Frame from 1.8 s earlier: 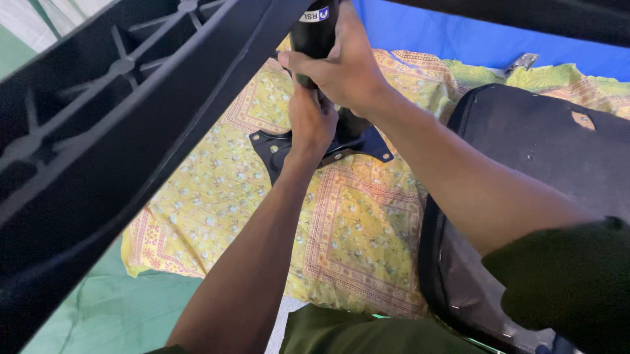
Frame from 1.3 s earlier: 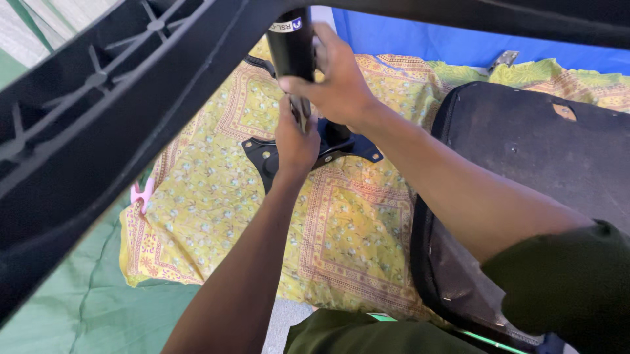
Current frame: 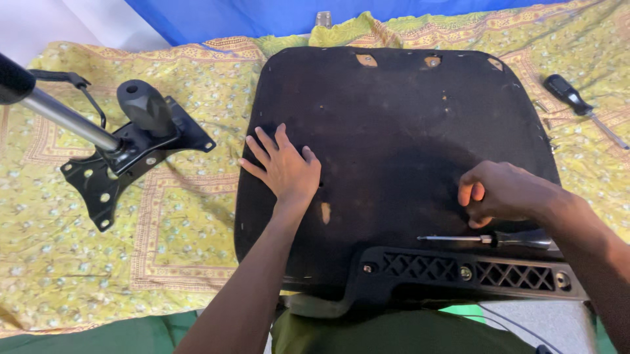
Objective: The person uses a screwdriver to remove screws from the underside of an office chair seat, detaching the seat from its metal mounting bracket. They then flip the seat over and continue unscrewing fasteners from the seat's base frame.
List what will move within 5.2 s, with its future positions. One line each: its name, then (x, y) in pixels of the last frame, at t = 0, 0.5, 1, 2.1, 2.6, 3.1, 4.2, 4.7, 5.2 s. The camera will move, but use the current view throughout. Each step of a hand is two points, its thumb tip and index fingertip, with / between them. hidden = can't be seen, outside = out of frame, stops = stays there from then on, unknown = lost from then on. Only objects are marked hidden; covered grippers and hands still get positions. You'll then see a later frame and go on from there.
black chair seat with armrest: (399, 167) (394, 154) (394, 167) (368, 168) (361, 170) (361, 170) (353, 162) (369, 168) (387, 176)
long screwdriver with ribbed black handle: (492, 239) (481, 235) (468, 199) (449, 170) (432, 122) (450, 64) (476, 85) (478, 98) (387, 155)
left hand: (306, 152)/(277, 124) (315, 157)/(295, 135) (371, 162)/(363, 138) (437, 165)/(446, 129) (439, 135)/(436, 131) (455, 92)/(452, 88) (403, 133)/(372, 118) (407, 140)/(384, 128) (336, 183)/(330, 172)
right hand: (472, 221)/(468, 206) (459, 230)/(460, 212) (438, 184)/(440, 177) (435, 165)/(436, 172) (483, 105)/(474, 83) (484, 29)/(493, 17) (444, 71)/(459, 67) (442, 79)/(459, 75) (401, 140)/(396, 101)

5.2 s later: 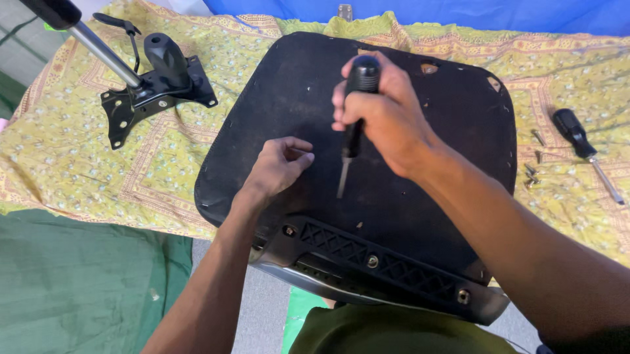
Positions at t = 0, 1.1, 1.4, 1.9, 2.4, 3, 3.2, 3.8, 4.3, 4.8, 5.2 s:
black chair seat with armrest: (359, 162) (359, 162) (370, 169) (336, 154) (338, 152) (350, 151) (350, 148) (325, 108) (376, 107) (360, 112) (339, 114)
long screwdriver with ribbed black handle: (353, 136) (299, 146) (307, 152) (344, 133) (406, 198) (368, 230) (350, 235) (368, 177) (339, 77) (360, 79) (383, 115)
left hand: (312, 156)/(312, 147) (273, 166)/(261, 142) (259, 174)/(249, 178) (241, 162)/(234, 171) (241, 150)/(247, 167) (249, 137)/(250, 155) (249, 133)/(251, 153) (207, 38)/(233, 46) outside (250, 9)/(233, 2) (255, 81)/(232, 93)
right hand: (345, 109)/(347, 74) (283, 132)/(299, 112) (294, 133)/(312, 116) (341, 99)/(358, 83) (350, 184)/(375, 182) (309, 282)/(312, 195) (307, 268)/(297, 219) (341, 212)/(323, 156) (311, 104)/(329, 75) (317, 101)/(340, 82) (329, 119)/(346, 111)

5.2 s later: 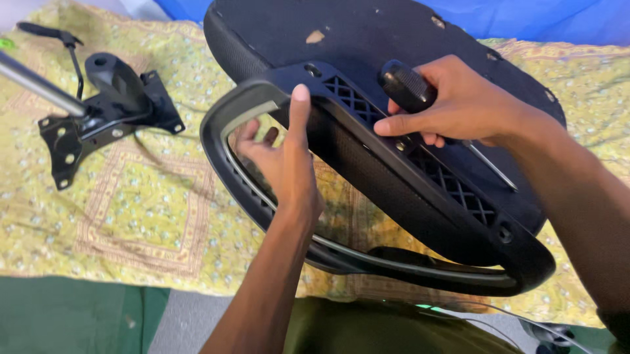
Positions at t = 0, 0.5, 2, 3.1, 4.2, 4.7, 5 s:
black chair seat with armrest: (394, 123) (392, 120) (420, 139) stops
long screwdriver with ribbed black handle: (443, 120) (419, 134) outside (407, 9) outside outside outside
left hand: (300, 94)/(260, 109) (300, 59)/(278, 68) (415, 21)/(425, 5) (420, 56)/(420, 36) outside/(421, 30) outside/(407, 49) outside/(419, 37)
right hand: (382, 128)/(395, 118) (363, 118)/(371, 120) outside outside outside outside outside

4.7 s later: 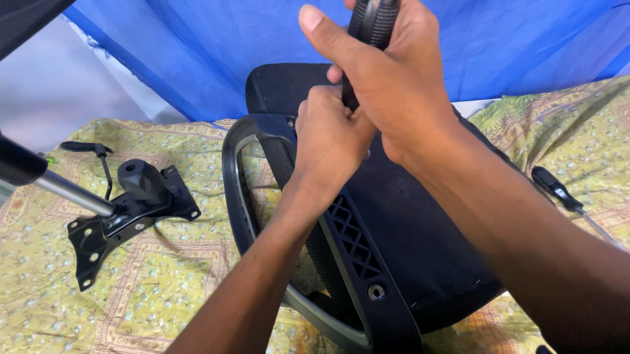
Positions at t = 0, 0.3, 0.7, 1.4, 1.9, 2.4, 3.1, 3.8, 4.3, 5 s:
long screwdriver with ribbed black handle: (354, 90) (355, 94) (353, 88) (348, 105) (355, 112) (350, 107) (349, 106) (352, 109) (353, 116) (356, 119)
left hand: (380, 96)/(364, 135) (373, 98)/(371, 127) (368, 113)/(356, 122) (368, 109)/(366, 133) (380, 120)/(367, 135) (371, 112)/(365, 135) (374, 117)/(365, 125) (376, 120)/(374, 136) (383, 137)/(369, 156) (382, 138)/(369, 156)
right hand: (319, 19)/(346, 21) outside/(354, 30) (305, 65)/(330, 68) (320, 79)/(321, 92) (318, 41)/(344, 67) (309, 47)/(336, 48) (311, 52)/(335, 49) (322, 40)/(338, 66) (322, 56)/(348, 84) (328, 57)/(357, 99)

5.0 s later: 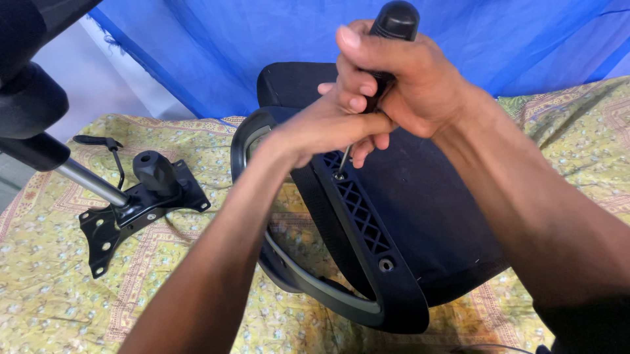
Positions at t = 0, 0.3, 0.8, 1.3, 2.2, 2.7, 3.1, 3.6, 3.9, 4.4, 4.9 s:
long screwdriver with ribbed black handle: (368, 98) (367, 95) (367, 99) (370, 91) (379, 94) (370, 95) (380, 90) (381, 85) (394, 89) (384, 88) (394, 93)
left hand: (391, 119)/(377, 138) (388, 109)/(379, 131) (385, 117)/(377, 135) (388, 106)/(373, 131) (395, 109)/(380, 132) (390, 113)/(387, 126) (399, 111)/(395, 121) (398, 99)/(384, 125) (404, 109)/(396, 121) (397, 102)/(382, 128) (410, 120)/(388, 136)
right hand: (348, 33)/(371, 75) (343, 31)/(357, 56) (349, 28)/(362, 69) (347, 42)/(371, 32) (354, 17)/(376, 49) (355, 35)/(369, 53) (368, 7)/(369, 56) (373, 30)/(383, 18) outside/(402, 50) (369, 32)/(388, 17) (396, 20)/(394, 73)

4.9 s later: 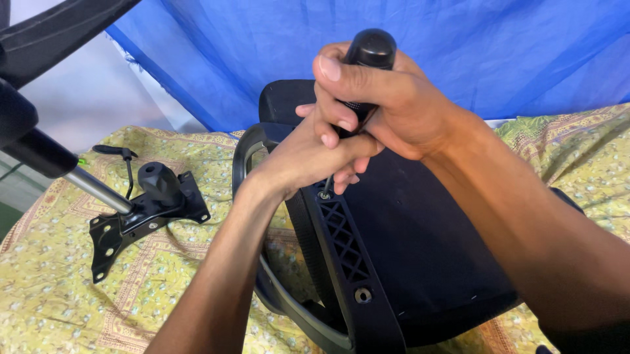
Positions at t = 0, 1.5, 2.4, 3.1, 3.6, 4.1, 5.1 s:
long screwdriver with ribbed black handle: (350, 120) (361, 121) (359, 113) (360, 110) (350, 105) (359, 111) (365, 116)
left hand: (377, 142)/(357, 158) (381, 137)/(371, 150) (377, 134)/(359, 148) (379, 120)/(366, 149) (377, 124)/(360, 142) (376, 130)/(367, 137) (396, 133)/(369, 150)
right hand: (323, 60)/(340, 103) (343, 44)/(361, 87) (346, 36)/(359, 73) (350, 11)/(361, 49) (342, 7)/(345, 44) (344, 17)/(357, 70) (353, 48)/(360, 87)

